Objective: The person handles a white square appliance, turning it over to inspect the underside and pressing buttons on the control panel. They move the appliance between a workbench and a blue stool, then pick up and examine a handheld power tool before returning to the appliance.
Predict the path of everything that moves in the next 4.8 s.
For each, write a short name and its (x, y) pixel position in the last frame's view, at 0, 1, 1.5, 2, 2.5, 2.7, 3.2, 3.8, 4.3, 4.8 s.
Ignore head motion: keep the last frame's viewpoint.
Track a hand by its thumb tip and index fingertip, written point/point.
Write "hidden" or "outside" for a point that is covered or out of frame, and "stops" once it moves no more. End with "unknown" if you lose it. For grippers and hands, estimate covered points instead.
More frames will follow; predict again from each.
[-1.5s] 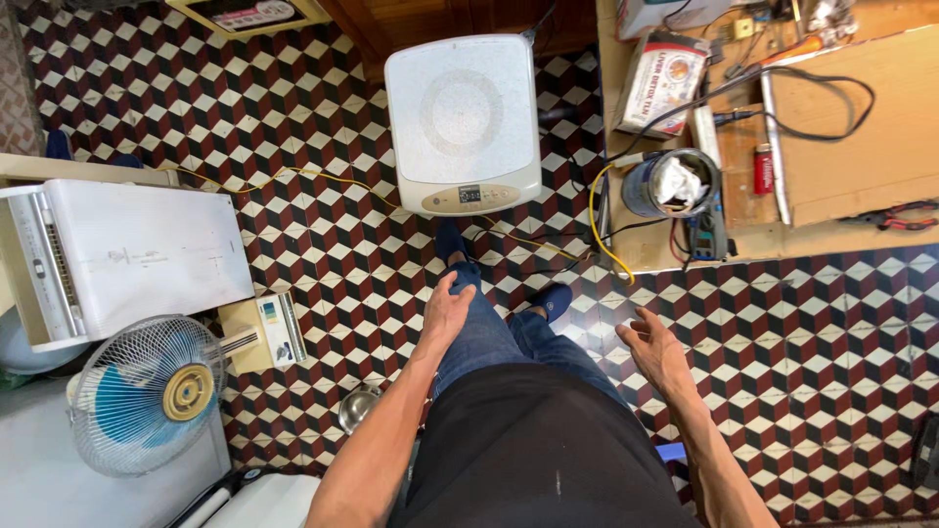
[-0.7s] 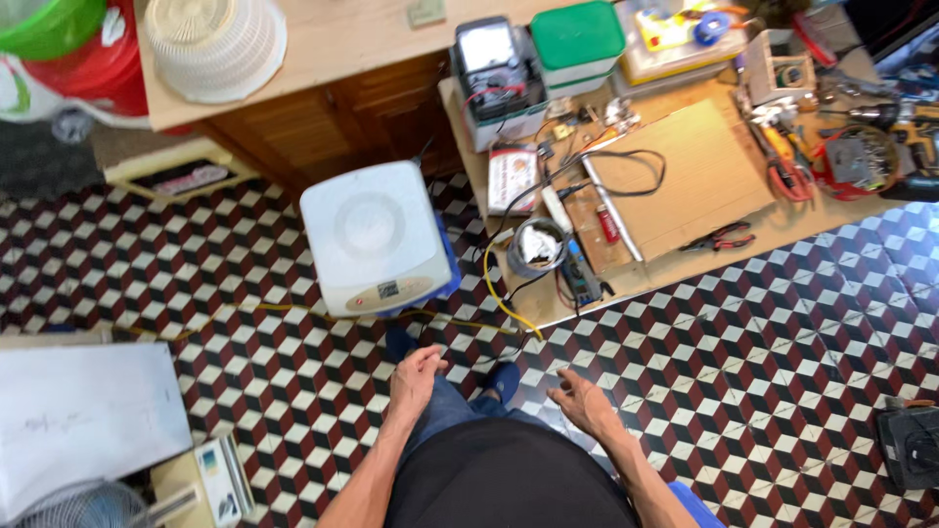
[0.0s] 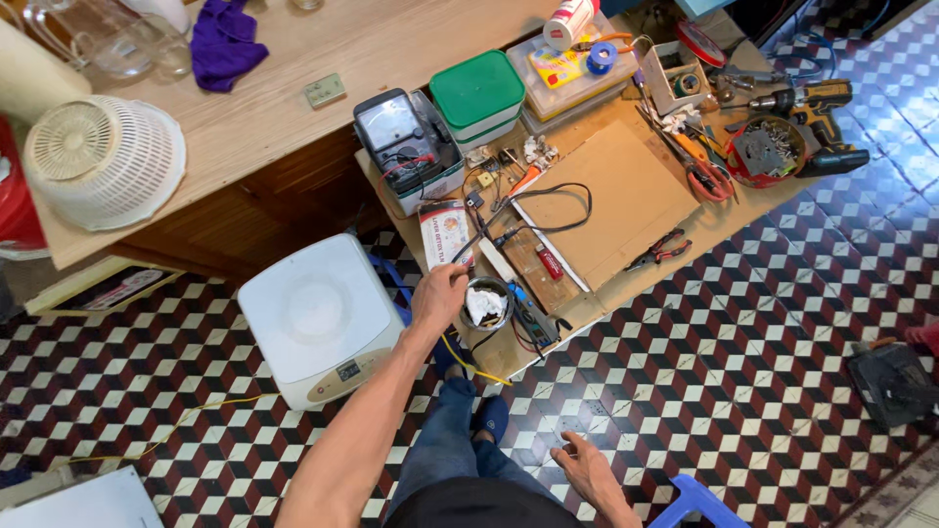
brown cardboard sheet with white edge: (605, 202) (605, 202) (605, 202) (605, 202) (605, 202) (605, 202) (602, 193) (596, 206) (664, 193) (664, 193)
looped black power cable: (536, 210) (488, 188) (476, 196) (480, 197) (480, 182) (480, 182) (480, 182) (480, 182) hidden hidden
left hand: (465, 275)/(464, 269) (436, 251)/(428, 253) (413, 254)/(408, 250) (411, 249)/(412, 242) (409, 242)/(409, 235) (464, 252)/(466, 255) (603, 296)/(600, 254) (595, 292)/(584, 249) (900, 199)/(915, 233) outside
right hand: (556, 450)/(567, 436) (554, 314)/(559, 308) (561, 325)/(567, 316) (544, 367)/(555, 361) (555, 385)/(567, 377) (587, 388)/(594, 378) (731, 458)/(735, 447) (740, 356)/(735, 345) outside outside

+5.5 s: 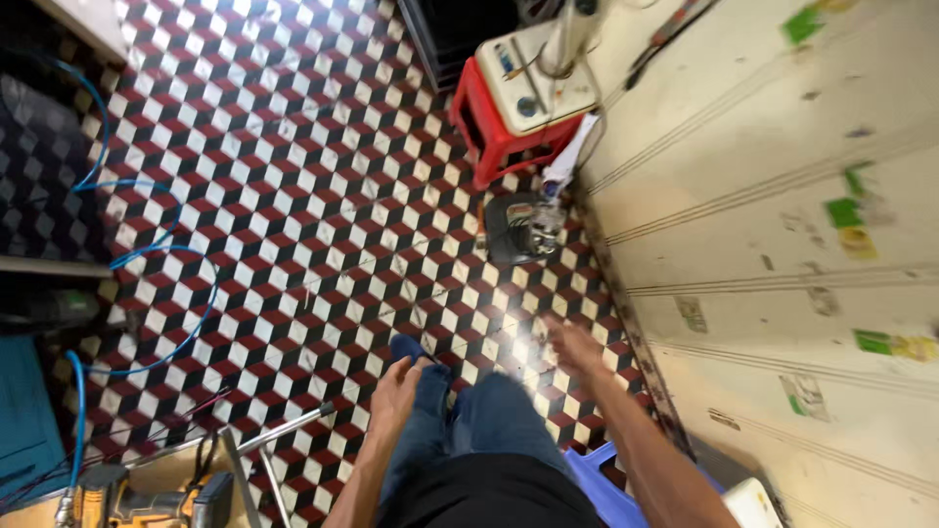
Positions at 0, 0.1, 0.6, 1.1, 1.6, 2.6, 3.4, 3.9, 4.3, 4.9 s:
dark gray fan stand with exposed motor: (525, 229) (525, 229) (531, 239) (531, 245) (523, 251) (376, 402) outside outside outside outside
left hand: (416, 368)/(407, 359) (422, 351)/(414, 344) (450, 377)/(439, 383) (450, 343)/(442, 357) (469, 322)/(461, 328) (401, 474)/(351, 501) outside outside outside outside
right hand: (542, 321)/(549, 339) (549, 283)/(563, 300) (533, 216)/(577, 227) (541, 221)/(569, 229) (539, 233)/(570, 226) (425, 343)/(373, 311) outside outside outside outside

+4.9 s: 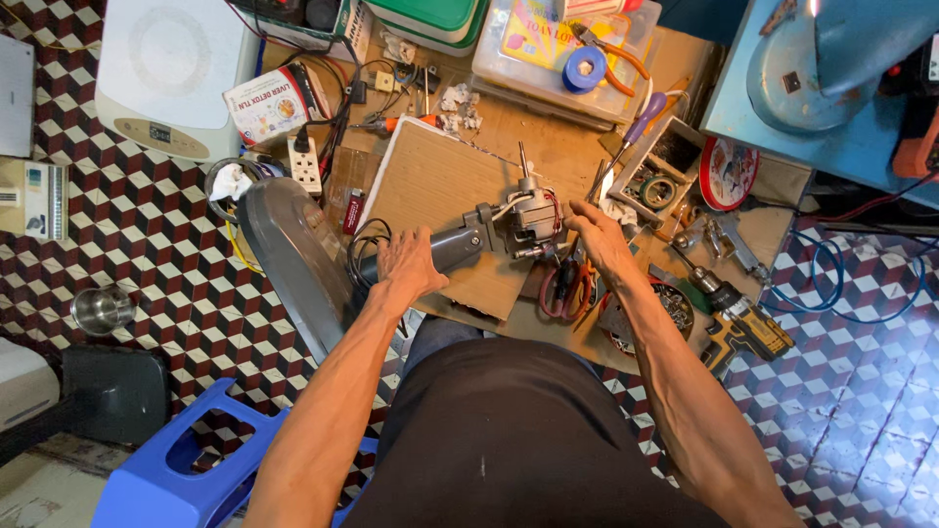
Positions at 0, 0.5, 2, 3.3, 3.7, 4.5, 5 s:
dark gray fan stand with exposed motor: (396, 261) (402, 270) stops
right hand: (570, 222)/(572, 203) (557, 235)/(558, 244) (597, 224)/(593, 216) (608, 222)/(601, 211) (586, 247)/(586, 227) (582, 245)/(580, 238) (585, 248)/(585, 241)

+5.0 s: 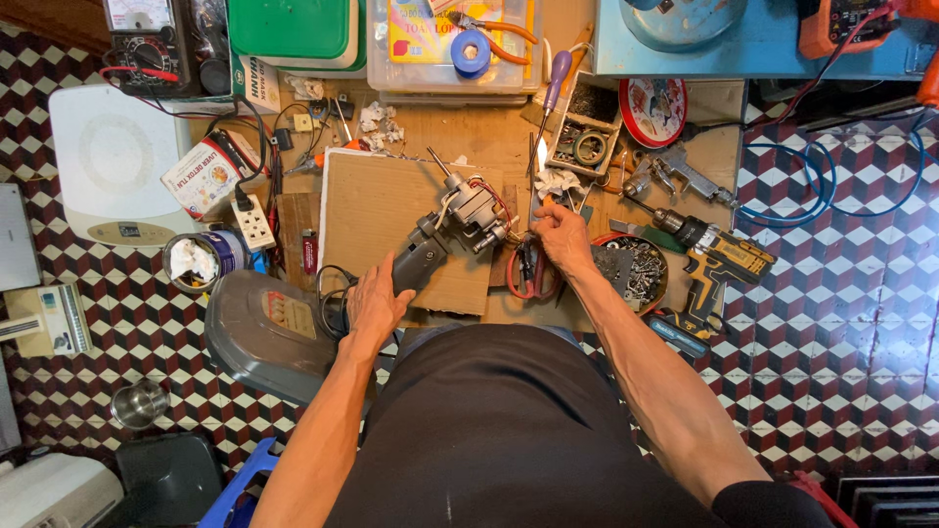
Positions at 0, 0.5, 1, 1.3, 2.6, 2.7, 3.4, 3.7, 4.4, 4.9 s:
dark gray fan stand with exposed motor: (370, 290) (374, 292) (378, 292) (379, 292) (388, 298) (387, 298) (387, 299) (385, 299) (399, 282) (384, 287)
left hand: (411, 294)/(387, 252) (411, 295)/(387, 251) (411, 293)/(387, 252) (410, 293)/(385, 252) (429, 281)/(398, 226) (429, 281)/(399, 227) (428, 281)/(400, 227) (427, 282)/(399, 228) (428, 272)/(395, 226) (408, 276)/(367, 246)
right hand: (536, 222)/(536, 215) (545, 219)/(542, 213) (538, 215)/(536, 206) (527, 224)/(527, 214) (456, 229)/(486, 176) (456, 228)/(485, 177) (454, 227)/(487, 176) (453, 228)/(486, 176) (450, 217)/(475, 169) (453, 227)/(457, 201)

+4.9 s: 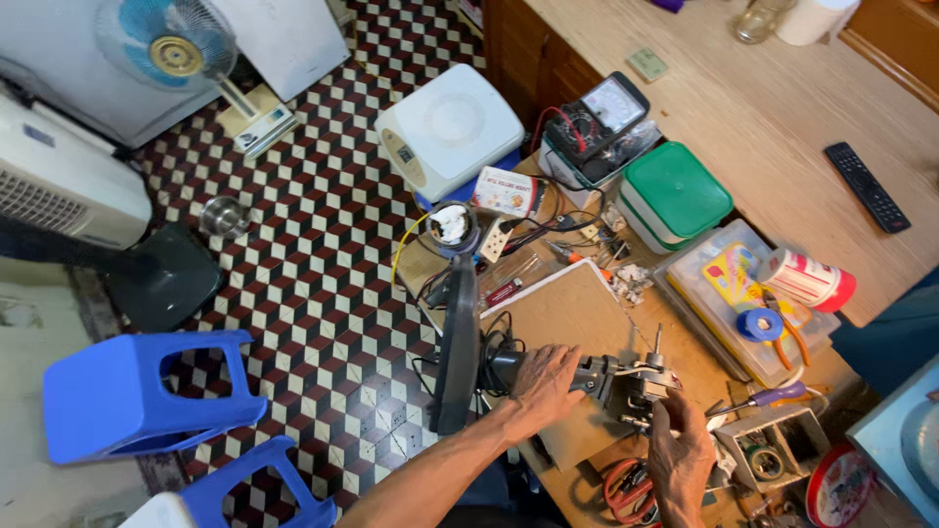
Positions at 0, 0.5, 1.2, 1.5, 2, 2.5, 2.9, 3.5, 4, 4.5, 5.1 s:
white square induction cooker: (449, 132) (449, 132) (449, 132) (449, 132) (449, 132) (449, 132) (451, 117) (439, 101) (456, 43) (423, 24) (419, 35)
dark gray fan stand with exposed motor: (528, 373) (459, 216) stops
left hand: (580, 396)/(577, 347) (377, 378)/(400, 367) (141, 275)/(187, 264) (203, 223)/(226, 219) (293, 133)/(307, 143) (396, 87)/(396, 94) (432, 73)/(430, 88) (436, 82)/(432, 104) (442, 40)/(454, 68) (416, 22)/(428, 17) (412, 23)/(420, 12)
right hand: (656, 409)/(670, 395) (421, 396)/(419, 405) (273, 301)/(298, 283) (322, 256)/(344, 248) (366, 172)/(378, 187) (452, 166)/(455, 182) (476, 158)/(475, 179) (437, 86)/(447, 110) (415, 44)/(436, 61) (372, 60)/(393, 71) (384, 105)/(399, 116)

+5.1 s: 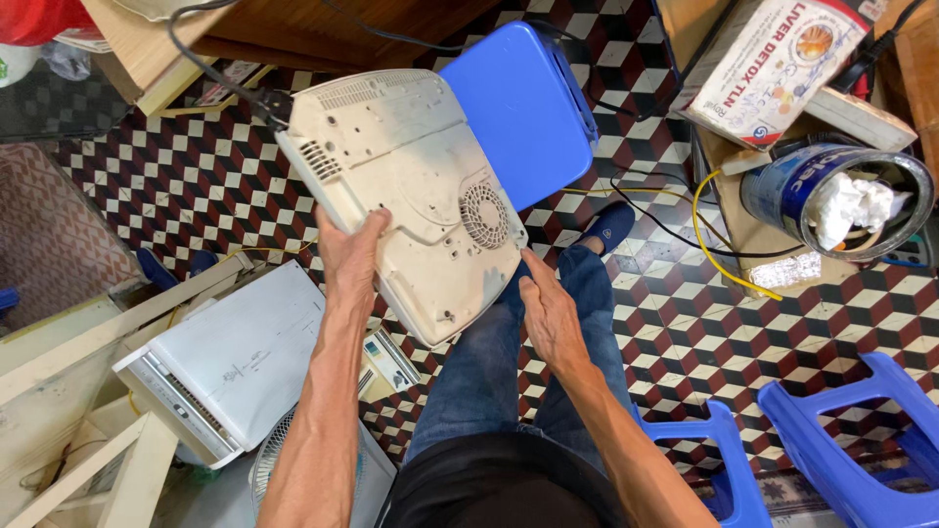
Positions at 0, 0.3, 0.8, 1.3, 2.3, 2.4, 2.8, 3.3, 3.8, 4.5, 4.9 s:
white square induction cooker: (408, 202) (403, 200) (399, 197) (408, 197) (512, 140) (505, 143) (496, 149) (501, 144) (504, 137) (499, 138) (501, 157)
left hand: (387, 213)/(346, 190) (376, 215)/(336, 195) (360, 223)/(326, 198) (387, 206)/(344, 183) (489, 212)/(494, 218) (480, 214)/(478, 223) (467, 225)/(439, 224) (439, 221)/(447, 225) (438, 217)/(453, 223) (438, 218)/(443, 226) (582, 248)/(603, 281)
right hand: (527, 279)/(527, 251) (527, 275)/(529, 247) (528, 274)/(529, 249) (487, 290)/(500, 246) (541, 167)/(573, 103) (545, 171)/(576, 113) (574, 152)/(592, 135) (618, 48)/(622, 68) outside (593, 224)/(601, 217) (593, 416)/(587, 396)

